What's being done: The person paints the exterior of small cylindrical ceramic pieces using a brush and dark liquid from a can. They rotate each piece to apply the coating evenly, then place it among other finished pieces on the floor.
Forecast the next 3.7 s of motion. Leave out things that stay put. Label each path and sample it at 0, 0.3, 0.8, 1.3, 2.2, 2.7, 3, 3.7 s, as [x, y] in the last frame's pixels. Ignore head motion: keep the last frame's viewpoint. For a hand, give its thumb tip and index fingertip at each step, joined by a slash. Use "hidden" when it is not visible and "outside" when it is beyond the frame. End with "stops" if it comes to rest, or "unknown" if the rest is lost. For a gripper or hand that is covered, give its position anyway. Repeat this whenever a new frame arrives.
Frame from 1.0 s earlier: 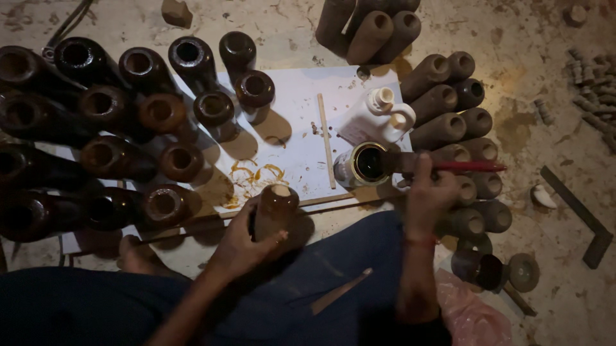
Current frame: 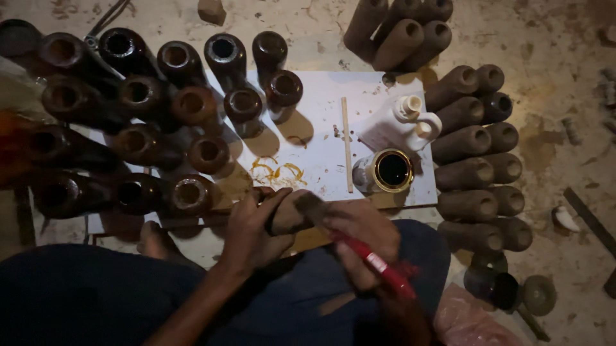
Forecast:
red-handled paintbrush: [354, 245] [361, 249] [349, 255] [369, 268] [360, 232] [380, 233] [388, 235] [397, 230]
left hand: [290, 238]/[288, 189] [293, 239]/[286, 189] [299, 241]/[288, 190] [286, 235]/[291, 196] [289, 234]/[283, 197] [296, 233]/[277, 193] [302, 239]/[288, 195] [303, 234]/[286, 189]
right hand: [341, 244]/[334, 222] [346, 249]/[336, 230] [333, 256]/[325, 236] [349, 262]/[340, 243] [356, 234]/[343, 217] [368, 233]/[347, 213] [376, 235]/[350, 217] [394, 229]/[366, 216]

